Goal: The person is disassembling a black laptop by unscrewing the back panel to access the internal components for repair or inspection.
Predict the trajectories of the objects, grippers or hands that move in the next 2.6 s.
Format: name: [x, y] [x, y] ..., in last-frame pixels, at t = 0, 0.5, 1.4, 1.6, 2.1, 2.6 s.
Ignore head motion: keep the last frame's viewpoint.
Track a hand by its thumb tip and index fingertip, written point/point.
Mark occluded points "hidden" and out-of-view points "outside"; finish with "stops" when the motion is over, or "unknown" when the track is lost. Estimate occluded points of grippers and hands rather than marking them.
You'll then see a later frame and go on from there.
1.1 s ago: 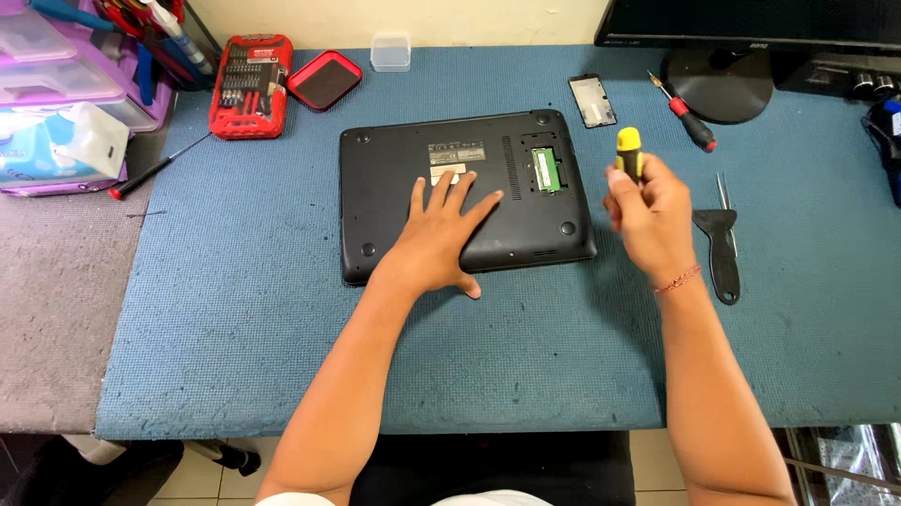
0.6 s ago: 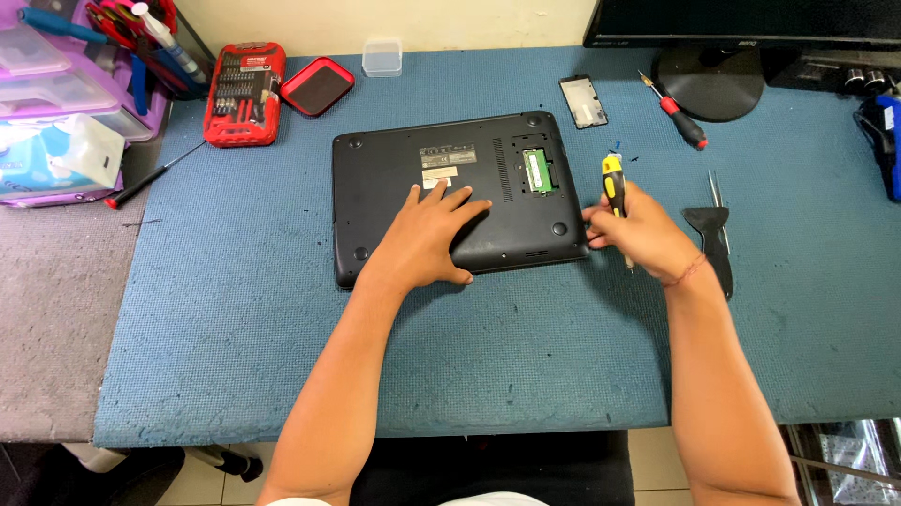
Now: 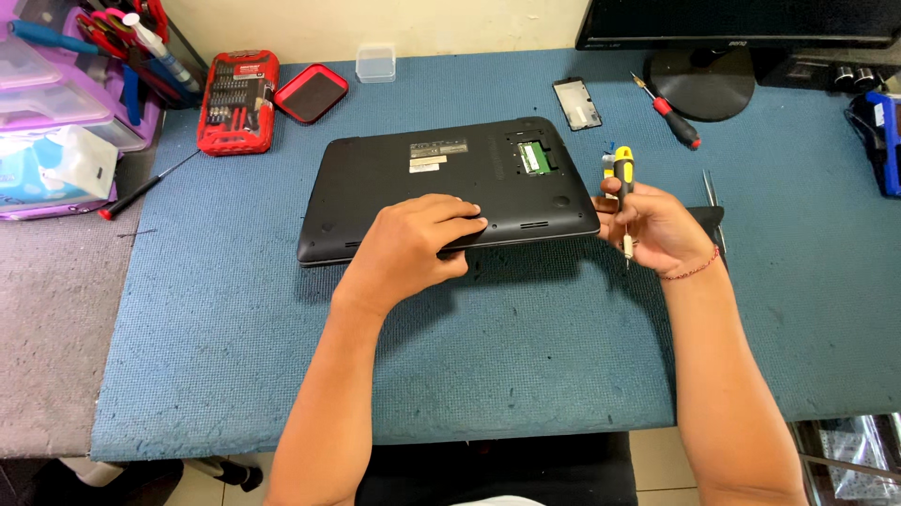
black laptop: [448, 190] [444, 186] [459, 206] stops
yellow and black screwdriver: [624, 194] [624, 192] [586, 195] [577, 198] [601, 181] [594, 187]
left hand: [453, 244]/[477, 227] [456, 235]/[472, 222] [515, 228]/[521, 210] [513, 225]/[520, 218] [508, 216]/[497, 211] [508, 215]/[501, 212]
right hand: [620, 222]/[612, 190] [621, 213]/[611, 190] [584, 202]/[594, 173] [574, 207]/[584, 180] [606, 185]/[622, 162] [594, 193]/[612, 168]

